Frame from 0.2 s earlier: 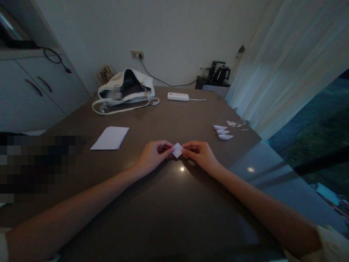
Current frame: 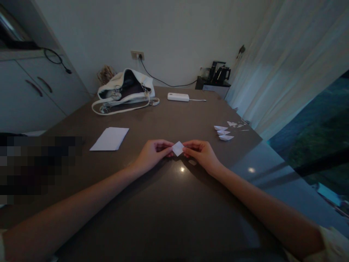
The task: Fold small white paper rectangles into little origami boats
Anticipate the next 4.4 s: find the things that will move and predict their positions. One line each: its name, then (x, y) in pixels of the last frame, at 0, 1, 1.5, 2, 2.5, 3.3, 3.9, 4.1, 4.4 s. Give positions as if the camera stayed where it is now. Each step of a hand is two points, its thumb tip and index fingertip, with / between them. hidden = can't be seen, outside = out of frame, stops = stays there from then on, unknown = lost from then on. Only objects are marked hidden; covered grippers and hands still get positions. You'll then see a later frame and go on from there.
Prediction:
left hand: (174, 150)/(176, 148) (177, 148)/(178, 146) (176, 149)/(176, 146) (176, 147)/(177, 146) (173, 143)/(175, 146) (174, 145)/(175, 148) (174, 142)/(172, 149) (175, 144)/(174, 147) (174, 145)/(174, 147)
right hand: (182, 150)/(181, 147) (182, 147)/(176, 146) (178, 147)/(175, 147) (179, 146)/(177, 148) (179, 145)/(179, 146) (179, 144)/(178, 148) (175, 149)/(177, 154) stops

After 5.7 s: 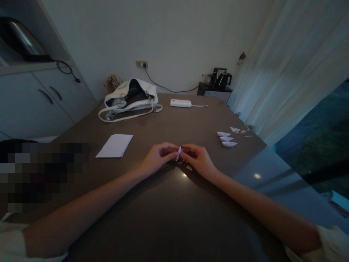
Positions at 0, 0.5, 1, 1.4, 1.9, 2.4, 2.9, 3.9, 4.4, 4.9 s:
right hand: (180, 155)/(178, 151) (179, 155)/(180, 155) (179, 157)/(182, 152) (181, 154)/(181, 152) (182, 156)/(179, 158) (177, 158)/(180, 163) (177, 158)/(183, 165) (178, 156)/(179, 159) (180, 154)/(181, 155) (182, 152)/(183, 154)

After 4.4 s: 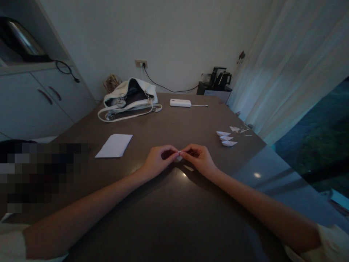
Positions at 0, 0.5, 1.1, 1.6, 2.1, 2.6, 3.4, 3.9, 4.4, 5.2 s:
folded white origami paper: (179, 155) (179, 154) (178, 146) (178, 147) (181, 151) (181, 153) (180, 154) (180, 153) (182, 152) (181, 150)
left hand: (180, 155)/(180, 156) (178, 152)/(179, 154) (172, 145)/(170, 146) (177, 153)/(176, 144) (178, 152)/(178, 154) (179, 154)/(176, 153) (181, 156)/(178, 160) (180, 157)/(178, 159) (179, 155)/(177, 158) (179, 156)/(181, 154)
right hand: (180, 154)/(180, 155) (181, 152)/(182, 154) (186, 146)/(188, 148) (186, 147)/(188, 149) (185, 149)/(188, 151) (178, 154)/(180, 159) (179, 154)/(179, 157) (179, 155)/(180, 156) (180, 154)/(182, 157) (181, 152)/(180, 152)

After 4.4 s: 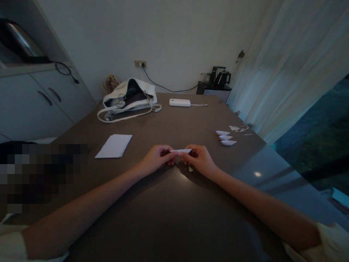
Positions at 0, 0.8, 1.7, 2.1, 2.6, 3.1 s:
left hand: (179, 154)/(176, 158) (178, 156)/(181, 153) (179, 162)/(176, 156) (179, 161)/(176, 155) (180, 158)/(177, 153) (179, 155)/(177, 152)

